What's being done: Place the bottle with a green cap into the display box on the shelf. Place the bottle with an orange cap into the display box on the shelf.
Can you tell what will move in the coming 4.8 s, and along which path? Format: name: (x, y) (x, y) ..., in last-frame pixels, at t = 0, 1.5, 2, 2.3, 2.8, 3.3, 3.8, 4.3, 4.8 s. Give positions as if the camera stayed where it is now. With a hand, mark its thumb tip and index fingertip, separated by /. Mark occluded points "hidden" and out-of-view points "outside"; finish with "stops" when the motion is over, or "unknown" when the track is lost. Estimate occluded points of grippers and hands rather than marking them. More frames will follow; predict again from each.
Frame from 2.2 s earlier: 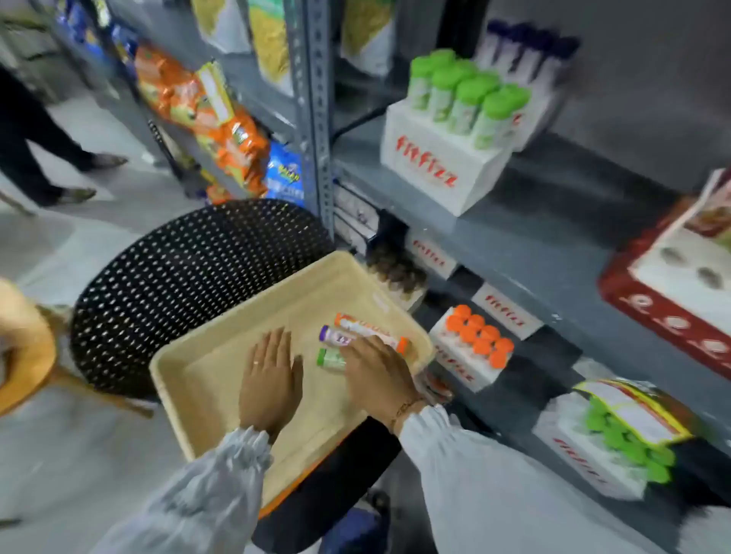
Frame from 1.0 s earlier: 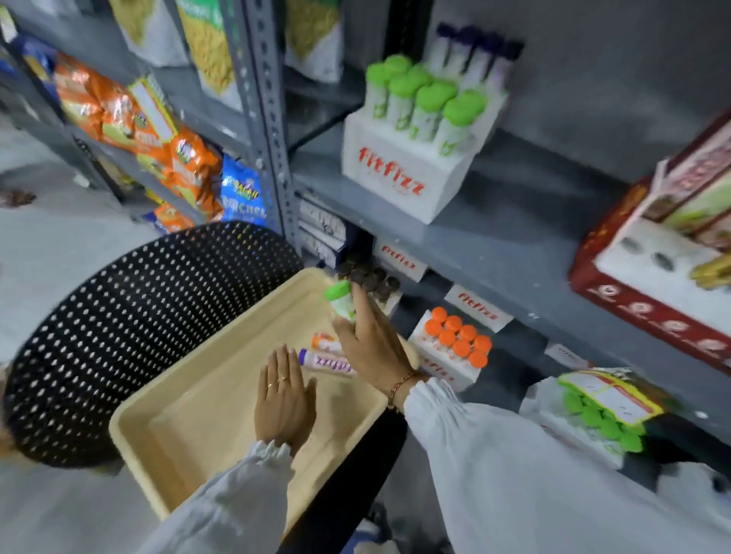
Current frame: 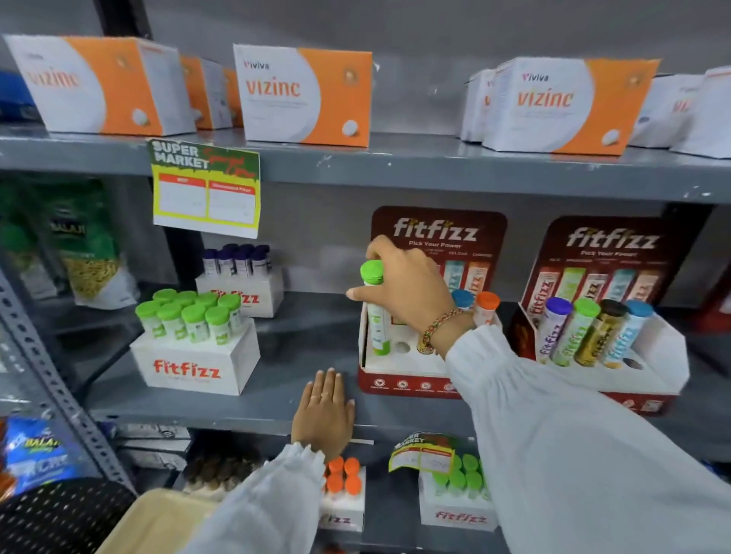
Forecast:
green-capped tablet tube: (377, 308) (359, 322) (392, 297) (407, 314) (404, 316) (406, 325) stops
orange-capped tablet tube: outside outside outside outside outside outside outside outside (196, 529)
left hand: (352, 391)/(337, 365) (354, 396)/(341, 368) (354, 394)/(341, 366) (353, 395)/(341, 367) (354, 394)/(341, 366) (315, 427)/(309, 418) outside outside outside
right hand: (346, 287)/(370, 257) (354, 277)/(354, 273) (383, 256)/(398, 251) (402, 273)/(419, 269) (397, 284)/(415, 279) (340, 314)/(351, 303) outside outside/(228, 550) (209, 532)/(210, 510)

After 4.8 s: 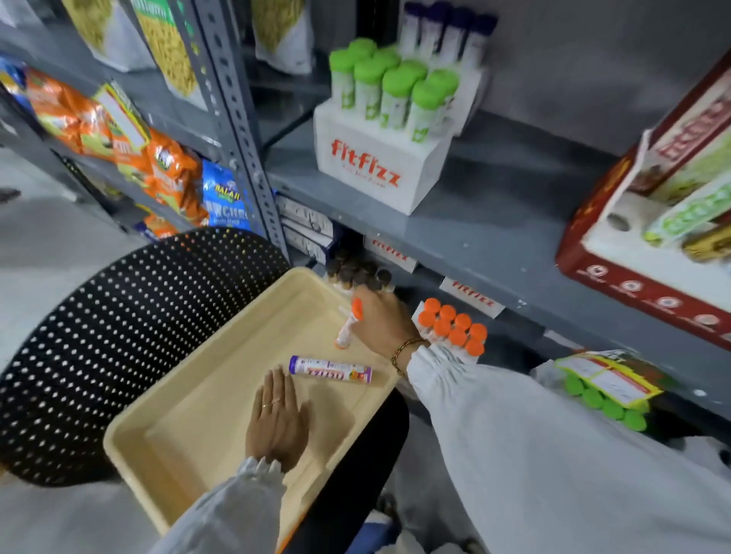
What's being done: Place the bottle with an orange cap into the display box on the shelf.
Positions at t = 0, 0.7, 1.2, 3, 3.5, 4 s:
orange-capped tablet tube: (349, 323) (568, 150) (579, 157) hidden hidden outside
left hand: (306, 396)/(284, 395) (540, 266)/(509, 250) (553, 267)/(535, 226) outside outside outside
right hand: (353, 328)/(358, 311) outside outside unknown

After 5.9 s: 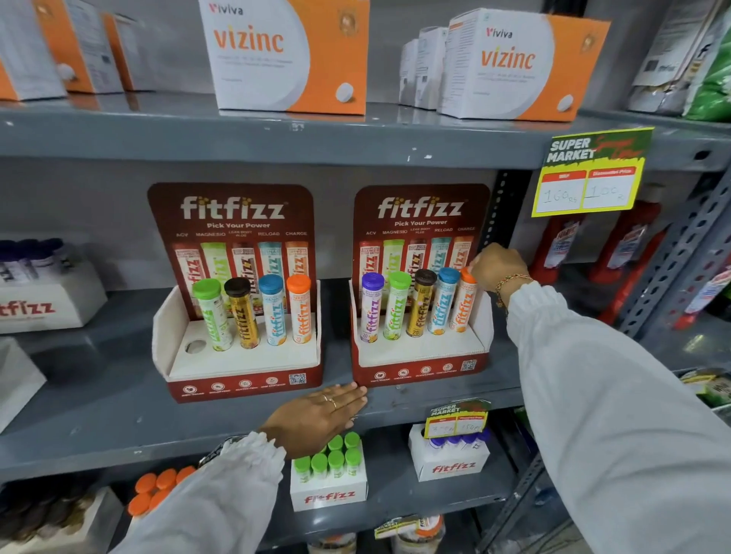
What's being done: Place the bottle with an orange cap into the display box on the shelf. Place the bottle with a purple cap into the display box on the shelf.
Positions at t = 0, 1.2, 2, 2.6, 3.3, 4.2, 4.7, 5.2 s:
orange-capped tablet tube: (464, 300) hidden hidden (275, 326) stops
purple-capped tablet tube: hidden outside outside (55, 329) (104, 313) (101, 320) (139, 294) (168, 310)
left hand: (352, 422)/(367, 391) outside outside (125, 410)/(119, 409) (143, 408)/(129, 382) (144, 409)/(132, 381) (144, 406)/(131, 380) (138, 411)/(145, 376)
right hand: (472, 265)/(482, 264) outside outside outside/(5, 263) (74, 280)/(79, 265) (83, 281)/(83, 276) (108, 255)/(124, 241) (153, 283)/(163, 267)

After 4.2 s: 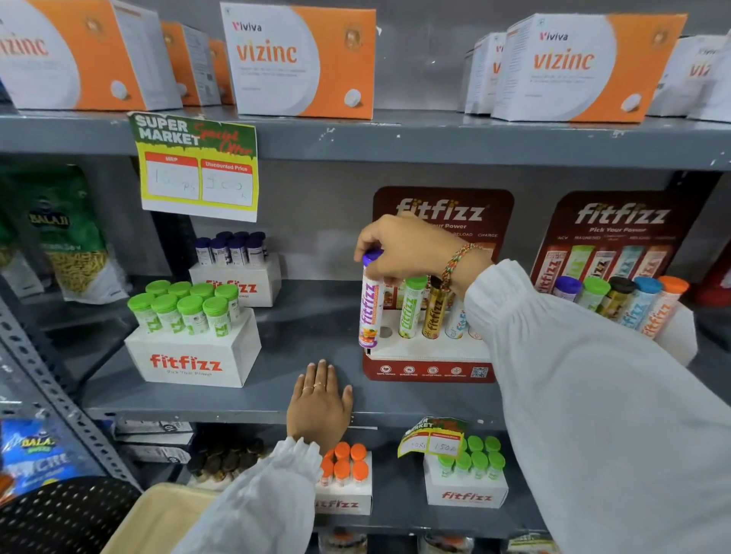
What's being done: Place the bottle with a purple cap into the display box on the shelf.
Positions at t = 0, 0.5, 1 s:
purple-capped tablet tube: (371, 298) (388, 279) (388, 296)
right hand: (366, 264)/(357, 260) (376, 245)/(376, 234) (383, 272)/(382, 259)

